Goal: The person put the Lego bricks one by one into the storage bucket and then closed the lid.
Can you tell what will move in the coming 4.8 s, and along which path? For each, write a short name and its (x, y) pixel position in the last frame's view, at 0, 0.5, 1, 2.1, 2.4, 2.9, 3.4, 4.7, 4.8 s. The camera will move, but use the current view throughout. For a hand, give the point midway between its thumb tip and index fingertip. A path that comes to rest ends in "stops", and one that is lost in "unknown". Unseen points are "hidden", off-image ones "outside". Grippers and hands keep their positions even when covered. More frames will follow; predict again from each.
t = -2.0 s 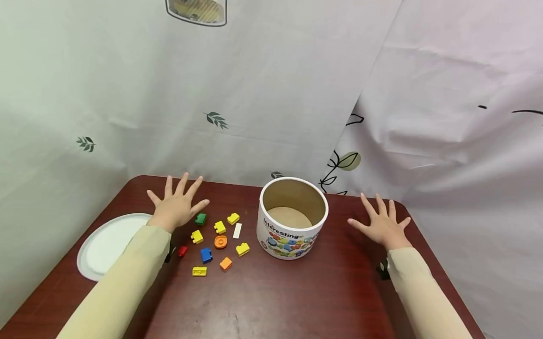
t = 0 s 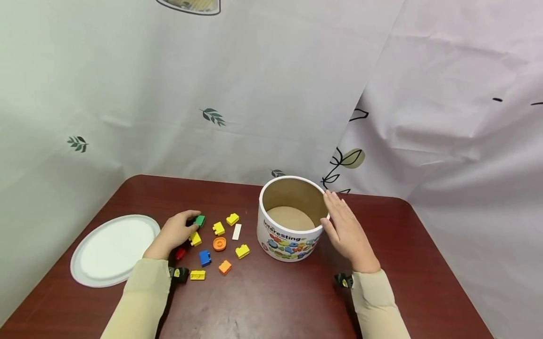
green Lego brick: (200, 220) (200, 221) (204, 218) (245, 213) (258, 204) (281, 191) (293, 191) (305, 228) (305, 228)
left hand: (192, 221) (194, 222) (198, 219) (239, 216) (253, 207) (275, 192) (289, 188) (209, 209) (202, 214)

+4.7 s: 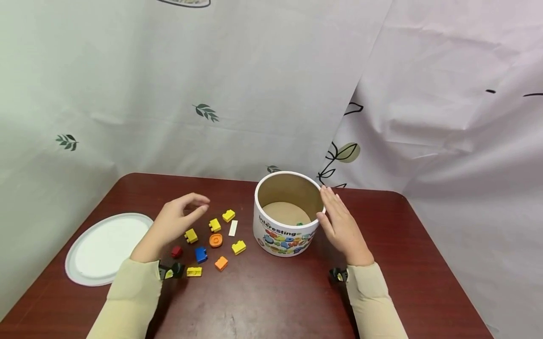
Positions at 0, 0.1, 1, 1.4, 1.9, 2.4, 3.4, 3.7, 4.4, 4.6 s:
yellow Lego brick: (191, 235) (191, 235) (191, 235) (192, 235) (197, 227) (210, 215) (247, 204) (256, 194) (283, 189) (285, 189)
left hand: (203, 206) (196, 211) (186, 240) (185, 239) (192, 230) (204, 217) (243, 207) (252, 197) (280, 191) (283, 187)

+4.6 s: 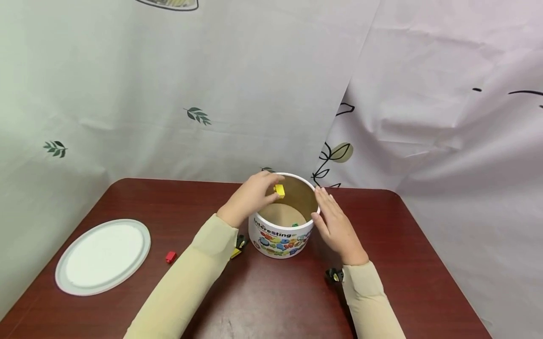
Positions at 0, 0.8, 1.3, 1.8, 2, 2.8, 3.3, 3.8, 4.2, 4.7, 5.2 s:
yellow Lego brick: (279, 190) (299, 216) stops
red Lego brick: (171, 256) (171, 256) (171, 256) (171, 256) (171, 256) (171, 254) (172, 252) (178, 245) (186, 237) (200, 227) (218, 215)
left hand: (277, 188) (246, 187) (205, 209) (185, 239) (178, 248) (165, 258) (165, 257) (173, 252) (181, 243) (193, 233) (212, 221)

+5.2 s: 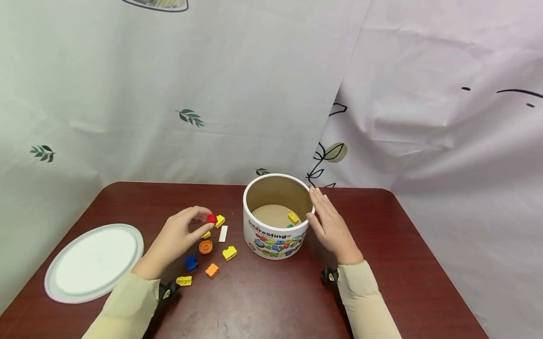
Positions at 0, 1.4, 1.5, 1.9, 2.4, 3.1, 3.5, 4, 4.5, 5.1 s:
red Lego brick: (211, 218) (271, 188) (275, 190) (272, 207) stops
left hand: (206, 224) (268, 193) (272, 194) (277, 195) (260, 190) (215, 228) (197, 256) (183, 286) stops

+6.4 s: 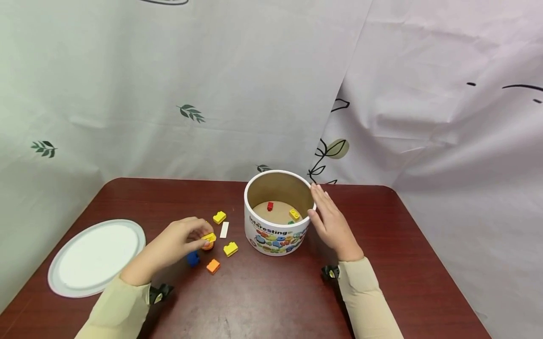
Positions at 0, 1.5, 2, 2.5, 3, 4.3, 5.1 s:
long yellow Lego brick: (209, 238) (266, 191) (280, 196) (274, 204) stops
left hand: (204, 242) (263, 196) (278, 200) (275, 192) (240, 196) (191, 259) (187, 261)

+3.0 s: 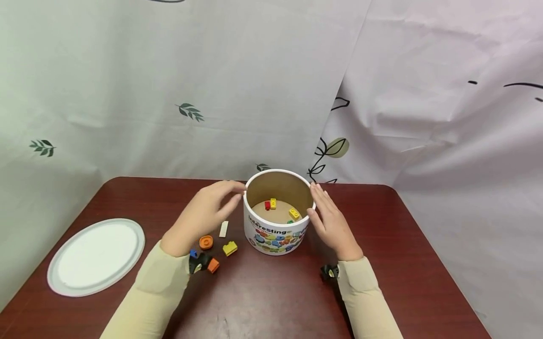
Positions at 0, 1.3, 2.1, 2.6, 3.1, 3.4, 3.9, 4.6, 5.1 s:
blue Lego brick: (194, 253) (194, 253) (191, 255) (194, 251) (205, 235) (212, 227) (222, 223) (242, 199) (267, 191)
left hand: (239, 195) (190, 259) (186, 260) (189, 257) (200, 239) (206, 233) (216, 228) (237, 204) (262, 194)

